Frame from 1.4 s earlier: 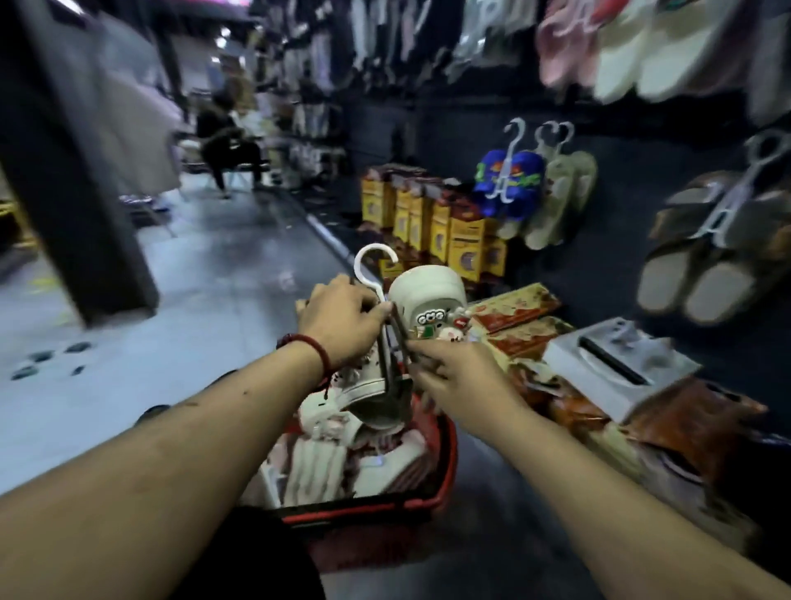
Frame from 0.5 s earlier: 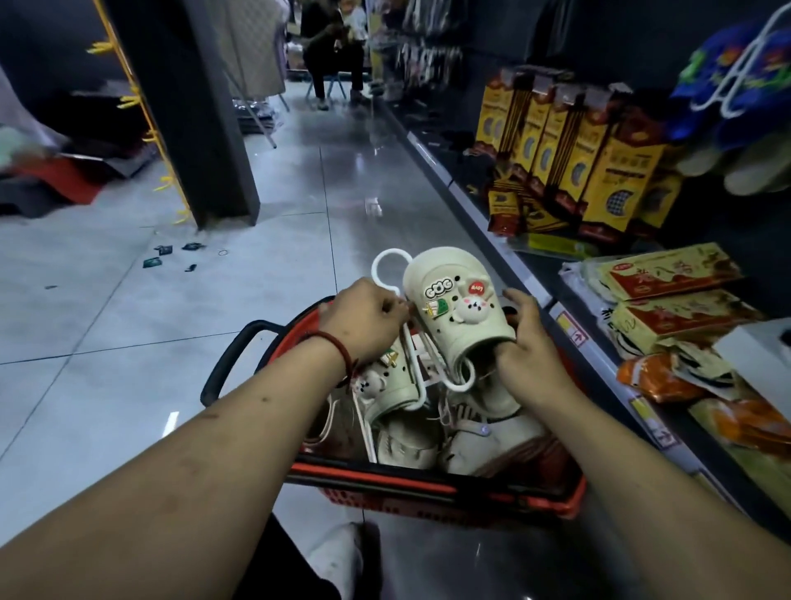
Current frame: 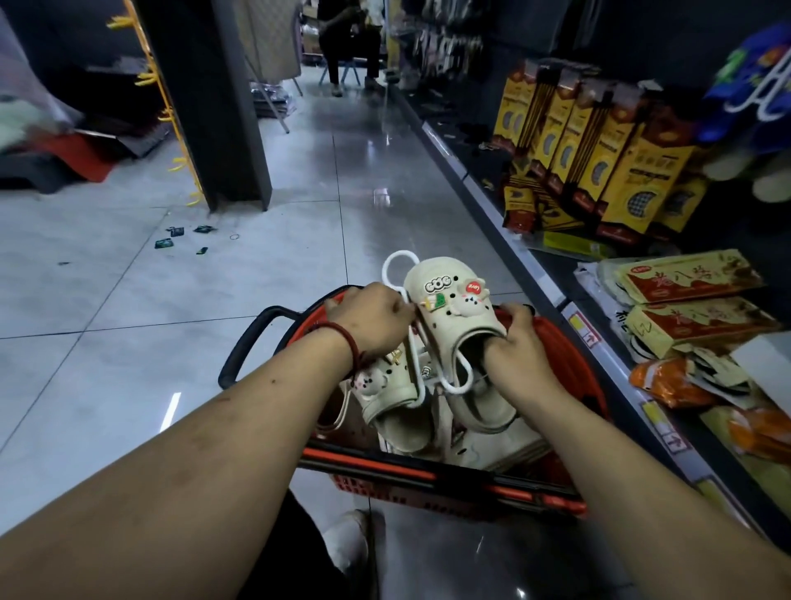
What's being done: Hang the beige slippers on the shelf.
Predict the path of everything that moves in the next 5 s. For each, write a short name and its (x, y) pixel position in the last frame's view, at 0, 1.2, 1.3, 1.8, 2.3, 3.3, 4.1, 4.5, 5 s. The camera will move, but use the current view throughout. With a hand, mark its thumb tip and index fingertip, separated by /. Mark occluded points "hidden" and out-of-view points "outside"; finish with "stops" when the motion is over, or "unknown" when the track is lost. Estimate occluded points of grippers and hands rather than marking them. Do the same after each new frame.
small beige clog with charms (left foot): (393, 393) (405, 399) (409, 400) (421, 363) (378, 340) (431, 336) (436, 347) (430, 350) (428, 364)
small beige clog with charms (right foot): (460, 336) (493, 406) (492, 411) (499, 425) stops
white plastic shoe hanger: (418, 332) (439, 340) (439, 338) (462, 332) (470, 299) (476, 300) (489, 333) (479, 337) (462, 327)
left hand: (415, 302)/(392, 329) (439, 325)/(420, 334) (440, 326)/(420, 335) (413, 359)/(419, 318) (387, 277)/(350, 260) (435, 270)/(430, 238) (456, 301)/(432, 256) (436, 350)/(427, 263) (458, 315)/(432, 289)
right hand: (493, 340)/(498, 299) (476, 387)/(494, 362) (469, 382)/(475, 343) (471, 357)/(465, 361) (475, 328)/(470, 331) (471, 307)/(497, 300) (478, 336)/(473, 326) (484, 323)/(473, 327) (465, 313)/(458, 310)

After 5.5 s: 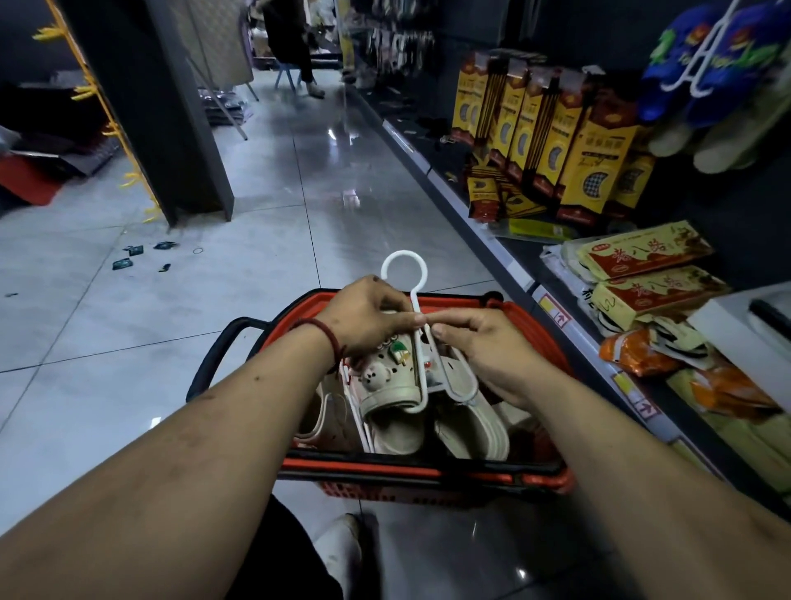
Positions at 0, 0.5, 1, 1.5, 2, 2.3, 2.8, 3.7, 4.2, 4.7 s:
small beige clog with charms (left foot): (388, 390) (367, 393) (377, 396) (377, 375) (376, 364) (376, 357) (483, 383) outside outside outside
small beige clog with charms (right foot): (467, 414) (446, 386) (467, 306) (448, 318) (443, 315) (460, 320) (635, 366) outside hidden hidden
white plastic shoe hanger: (423, 336) (388, 327) (416, 336) (402, 315) (400, 310) (415, 308) (545, 337) outside hidden hidden
left hand: (428, 318)/(415, 330) (388, 304)/(370, 323) (421, 315)/(400, 331) (394, 283)/(376, 309) (396, 273)/(376, 304) (423, 274)/(408, 288) (563, 307)/(540, 315) outside unknown
right hand: (434, 330)/(418, 322) (447, 429)/(459, 378) (491, 323)/(496, 306) (467, 338)/(480, 311) (485, 351)/(491, 319) (484, 346)/(488, 346) (575, 365)/(619, 300) outside unknown

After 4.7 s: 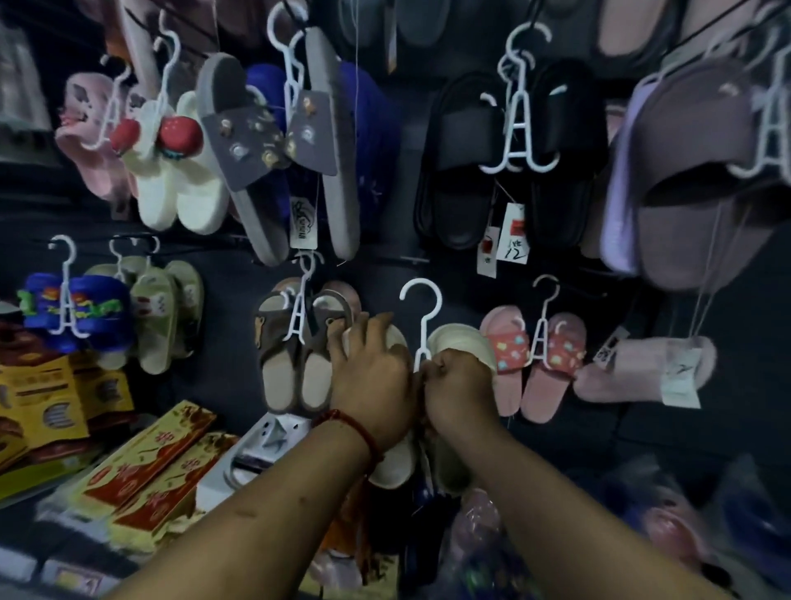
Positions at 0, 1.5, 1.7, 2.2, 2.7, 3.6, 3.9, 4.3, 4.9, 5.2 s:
small beige clog with charms (left foot): (389, 414) (399, 325) (391, 329) (391, 329) hidden hidden hidden hidden hidden hidden
small beige clog with charms (right foot): (460, 384) (442, 322) (439, 327) (437, 383) hidden hidden hidden hidden hidden hidden
white plastic shoe hanger: (423, 346) (422, 310) (417, 316) (417, 316) hidden hidden hidden hidden hidden hidden
left hand: (425, 361)/(401, 364) (397, 341)/(396, 302) (379, 378)/(368, 329) (197, 545)/(177, 458) outside unknown
right hand: (432, 360)/(427, 383) (428, 330)/(425, 318) (409, 357)/(414, 331) (235, 507)/(261, 429) outside unknown

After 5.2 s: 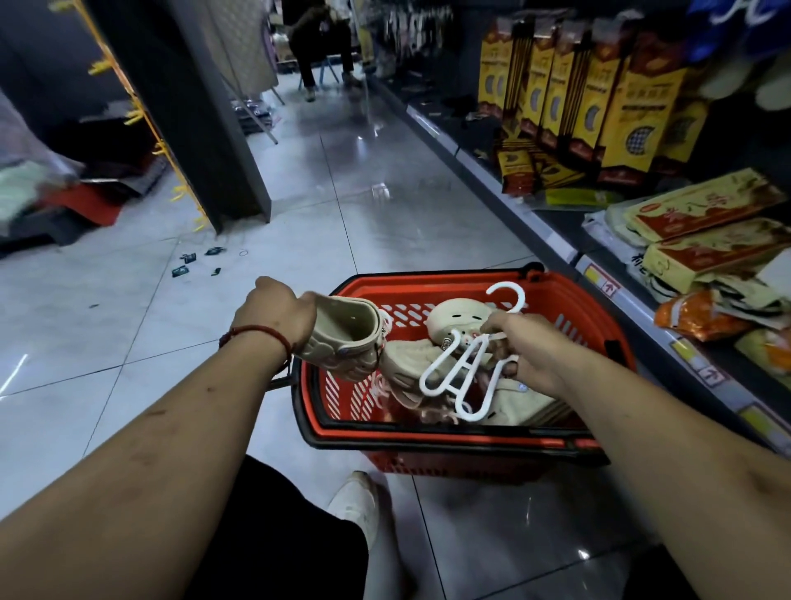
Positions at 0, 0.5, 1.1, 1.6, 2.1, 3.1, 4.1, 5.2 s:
larger beige clog with charms (left foot): (341, 334) (383, 207) (425, 297) (431, 317) (487, 269) (382, 301) (372, 330) (476, 238)
larger beige clog with charms (right foot): (414, 371) (465, 238) hidden hidden hidden (390, 368) stops
white plastic shoe hanger: (473, 353) (461, 326) (463, 326) (479, 326) (527, 335) (543, 334) (510, 353) (513, 307)
left hand: (304, 293)/(273, 298) (330, 218)/(306, 217) (395, 314)/(375, 322) (401, 333)/(381, 352) (474, 306)/(450, 309) (430, 301)/(444, 241) (432, 400)/(409, 393) (437, 266)/(441, 261)
right hand: (483, 337)/(479, 331) (469, 295)/(470, 304) (473, 295)/(468, 308) (480, 289)/(476, 312) (531, 297)/(539, 323) (542, 296)/(546, 325) (500, 314)/(511, 342) (510, 269)/(529, 290)

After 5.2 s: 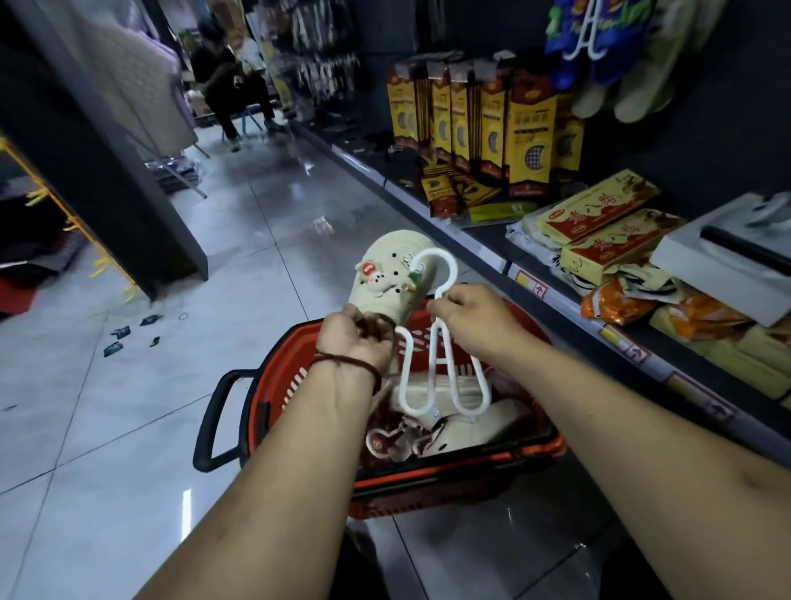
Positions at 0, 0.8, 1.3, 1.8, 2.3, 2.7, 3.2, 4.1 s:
larger beige clog with charms (left foot): (389, 282) (357, 301) (343, 325) (343, 353) (276, 330) (268, 341) (277, 362) (267, 346)
larger beige clog with charms (right foot): (341, 415) (341, 415) (341, 415) (341, 415) (341, 415) (336, 407) (344, 415) (392, 353)
white plastic shoe hanger: (440, 336) (402, 296) (375, 311) (370, 321) (287, 290) (278, 295) (283, 315) (249, 282)
left hand: (365, 308)/(367, 304) (335, 324)/(341, 330) (341, 373)/(318, 327) (370, 364)/(368, 352) (290, 315)/(279, 321) (281, 315)/(267, 320) (280, 332)/(266, 340) (267, 303)/(256, 319)
right hand: (431, 301)/(450, 319) (401, 265)/(402, 289) (367, 282)/(365, 302) (356, 301)/(356, 320) (388, 310)/(380, 305) (354, 411)/(353, 377) (346, 391)/(352, 370) (392, 335)/(419, 308)

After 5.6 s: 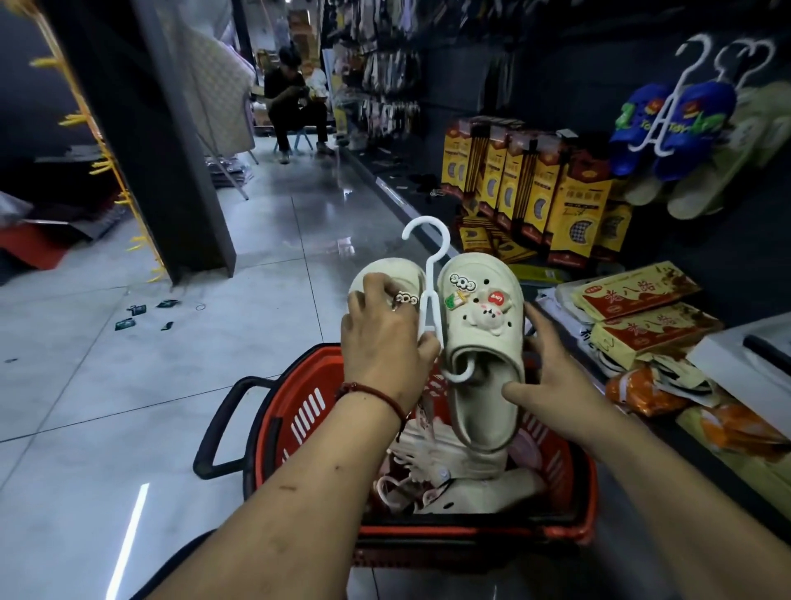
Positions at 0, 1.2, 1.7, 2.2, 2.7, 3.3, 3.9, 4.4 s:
larger beige clog with charms (left foot): (386, 309) (420, 297) (410, 298) (450, 290) (579, 261) outside outside outside
larger beige clog with charms (right foot): (482, 346) (510, 294) (502, 279) (550, 281) (763, 272) hidden hidden hidden
white plastic shoe hanger: (433, 303) (466, 285) (461, 276) (501, 272) (650, 244) outside outside outside
left hand: (426, 331)/(407, 333) (428, 338)/(431, 327) (439, 342)/(445, 348) (489, 339)/(480, 332) (605, 330)/(606, 318) outside outside outside
right hand: (499, 386)/(522, 300) (492, 341)/(494, 338) (491, 332)/(491, 329) (535, 331)/(532, 326) (666, 338)/(661, 319) outside outside outside

